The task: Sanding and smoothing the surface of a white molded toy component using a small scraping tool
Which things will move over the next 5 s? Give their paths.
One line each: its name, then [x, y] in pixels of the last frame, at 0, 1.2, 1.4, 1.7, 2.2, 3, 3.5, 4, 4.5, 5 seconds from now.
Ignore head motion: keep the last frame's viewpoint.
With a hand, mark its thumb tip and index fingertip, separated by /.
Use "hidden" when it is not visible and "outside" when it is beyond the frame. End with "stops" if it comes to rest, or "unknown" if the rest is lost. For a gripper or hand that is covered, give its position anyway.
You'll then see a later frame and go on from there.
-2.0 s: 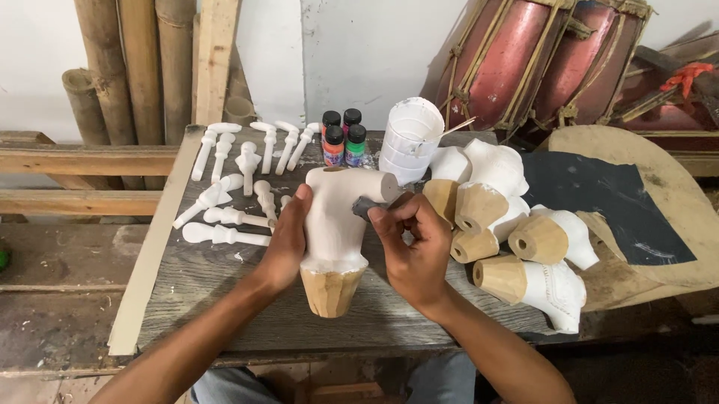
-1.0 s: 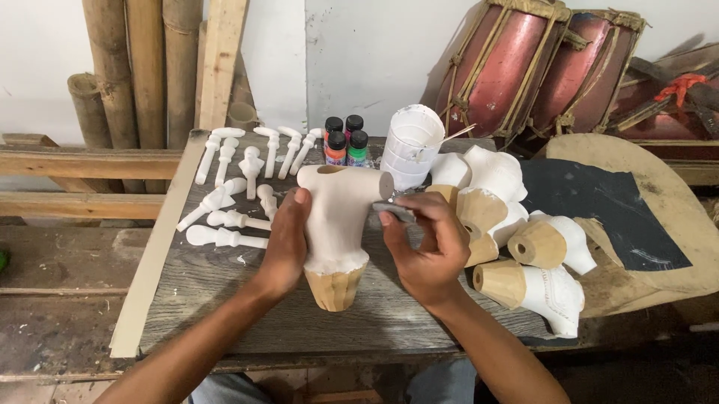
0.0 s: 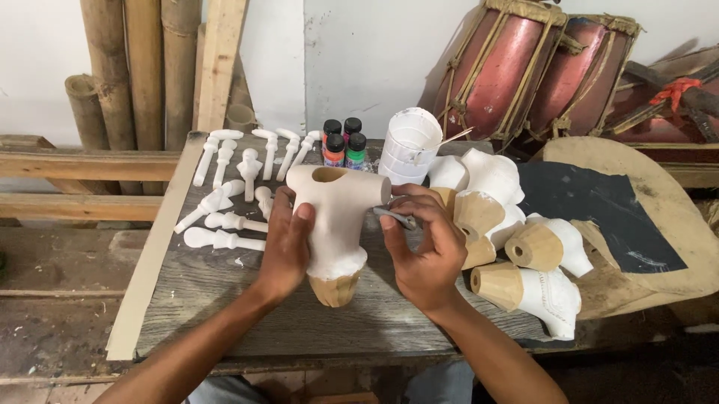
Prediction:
small folded gray sandpaper piece: [393, 217] [399, 218] [395, 215] [391, 218] [396, 218] [394, 217] [390, 219] [388, 212] [370, 213] [375, 219]
left hand: [307, 195]/[320, 193] [311, 199]/[318, 192] [308, 204]/[312, 194] [307, 208]/[304, 194] [306, 204]/[316, 197] [307, 213]/[306, 197] [304, 207]/[312, 196] [287, 172]/[323, 185] [303, 180]/[333, 194] [315, 194]/[334, 200]
right hand: [385, 211]/[394, 212] [387, 212]/[398, 213] [386, 211]/[398, 213] [380, 213]/[391, 214] [387, 214]/[400, 214] [384, 212]/[398, 213] [380, 217]/[394, 215] [376, 212]/[394, 209] [370, 218]/[380, 210] [378, 221]/[389, 220]

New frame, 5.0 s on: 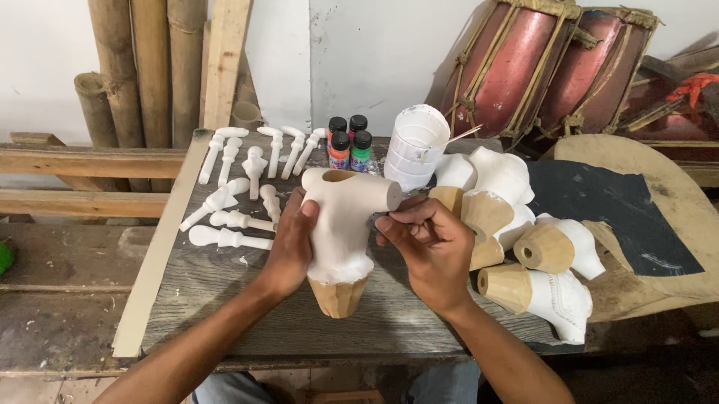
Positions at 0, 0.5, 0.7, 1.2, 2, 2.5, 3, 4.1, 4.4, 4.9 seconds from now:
small folded gray sandpaper piece: [380, 219] [384, 220] [380, 219] [377, 217] [383, 219] [380, 236] [382, 242] stops
left hand: [318, 194]/[339, 199] [316, 196]/[338, 197] [315, 195]/[337, 198] [309, 192]/[333, 202] [307, 189]/[339, 194] [312, 204]/[343, 193] [299, 206]/[326, 193] [294, 218]/[315, 199] [295, 215]/[320, 197] [300, 224]/[318, 200]
right hand: [383, 221]/[394, 220] [385, 220]/[397, 221] [385, 217]/[398, 221] [380, 221]/[380, 233] [386, 217]/[392, 229] [385, 231]/[387, 240] [389, 239]/[387, 244] [383, 233]/[378, 245] [385, 238]/[383, 250] [386, 240]/[383, 250]

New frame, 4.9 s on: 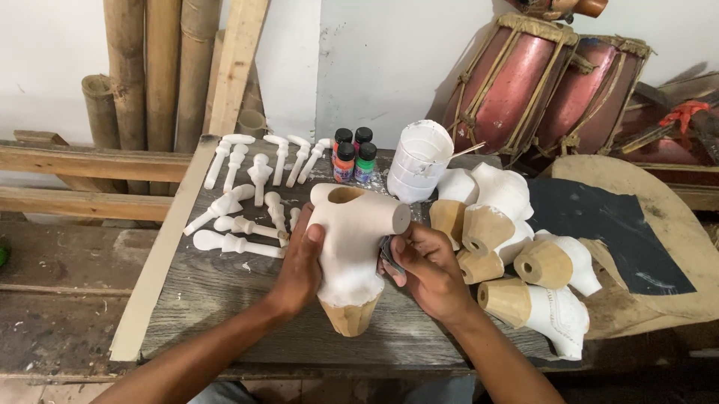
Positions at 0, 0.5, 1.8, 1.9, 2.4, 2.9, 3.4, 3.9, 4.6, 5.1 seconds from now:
small folded gray sandpaper piece: [389, 251] [388, 255] [391, 235] [390, 233] [396, 227] [379, 237] [380, 235] [379, 230] [389, 225] [386, 229]
left hand: [310, 232]/[326, 208] [307, 230]/[319, 205] [322, 207]/[351, 215] [321, 205]/[350, 213] [317, 208]/[338, 225] [324, 209]/[337, 212] [318, 210]/[336, 212] [319, 209]/[329, 217] [321, 201]/[341, 222] [327, 207]/[345, 224]
right hand: [395, 250]/[392, 260] [395, 252]/[397, 261] [397, 232]/[393, 253] [399, 232]/[395, 247] [394, 230]/[399, 233] [385, 234]/[382, 261] [388, 227]/[385, 253] [383, 224]/[378, 257] [395, 222]/[391, 248] [390, 224]/[388, 247]

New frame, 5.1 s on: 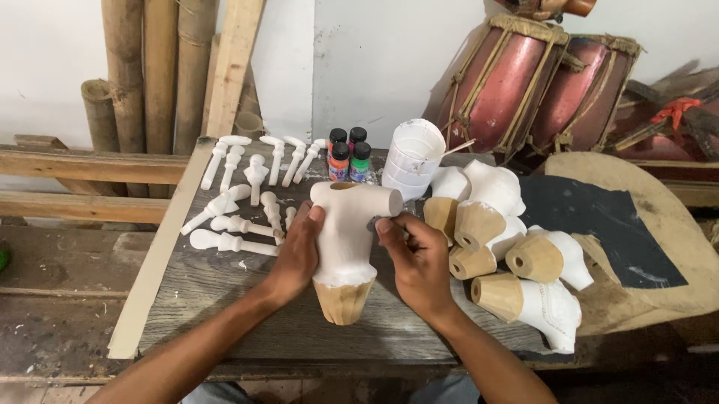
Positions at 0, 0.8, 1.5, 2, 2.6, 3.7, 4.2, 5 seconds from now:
left hand: [318, 203]/[337, 220] [317, 202]/[340, 218] [324, 203]/[341, 211] [309, 202]/[333, 205] [319, 210]/[342, 197] [324, 209]/[342, 203] [314, 214]/[332, 204] [310, 210]/[329, 205]
right hand: [380, 219]/[379, 242] [391, 221]/[392, 253] [378, 222]/[379, 255] [386, 222]/[384, 234] [384, 227]/[381, 249] [379, 230]/[376, 245] stops

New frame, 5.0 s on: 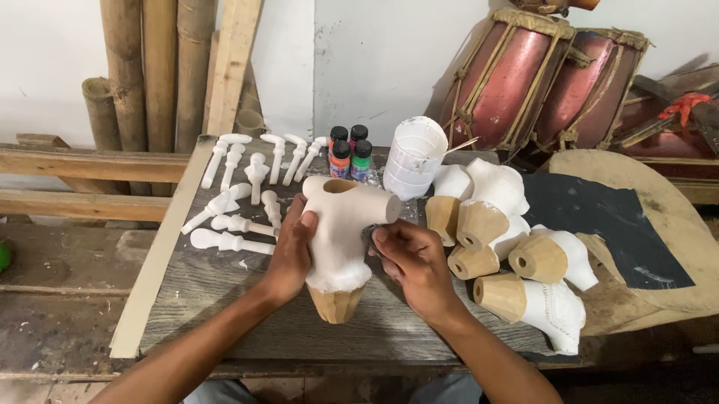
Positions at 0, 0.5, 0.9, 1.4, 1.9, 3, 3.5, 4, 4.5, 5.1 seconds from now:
white puppet torso with wooden base: [339, 244] [341, 244] [341, 241] [341, 236] [341, 234] [336, 224] [339, 229] [334, 231] stops
small folded gray sandpaper piece: [374, 233] [382, 235] [383, 227] [371, 231] [368, 230] [365, 231] [371, 226] [357, 238] [345, 240] [348, 239]
left hand: [308, 210]/[328, 205] [314, 209]/[335, 197] [310, 200]/[335, 200] [318, 213]/[310, 194] [369, 249]/[350, 203] [351, 229]/[342, 214] [351, 219]/[347, 225] [330, 206]/[349, 211] [322, 201]/[348, 209] [327, 197]/[354, 202]
right hand: [378, 233]/[376, 246] [391, 229]/[386, 242] [386, 224]/[382, 239] [378, 230]/[372, 243] [376, 229]/[373, 242] [369, 228]/[366, 243] [376, 225]/[371, 242] [348, 236]/[355, 253] [344, 242]/[347, 256] [350, 240]/[355, 253]

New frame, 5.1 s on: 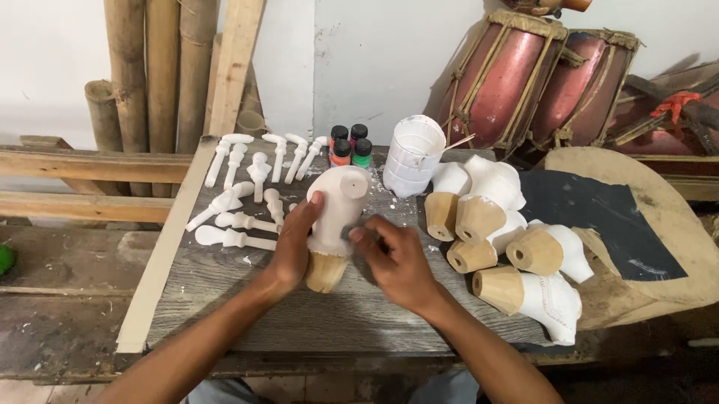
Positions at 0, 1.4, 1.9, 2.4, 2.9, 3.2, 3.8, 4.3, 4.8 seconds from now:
white puppet torso with wooden base: [335, 224] [339, 226] [339, 225] [336, 224] [337, 224] [339, 224] [339, 224] [340, 214] [342, 209]
small folded gray sandpaper piece: [351, 233] [349, 236] [359, 225] [347, 235] [353, 229] [357, 226] [355, 225] [362, 210] [352, 210]
left hand: [331, 192]/[356, 198] [341, 206]/[343, 194] [341, 201]/[343, 198] [332, 198]/[344, 199] [334, 200]/[345, 194] [339, 199]/[351, 195] [335, 200]/[342, 193] [345, 200]/[333, 172] [340, 178]/[345, 168]
right hand: [353, 234]/[358, 247] [351, 235]/[359, 252] [366, 226]/[370, 242] [344, 237]/[356, 251] [357, 230]/[363, 247] [358, 228]/[359, 245] [358, 227]/[364, 247] [363, 208]/[374, 227] [352, 211]/[367, 223]

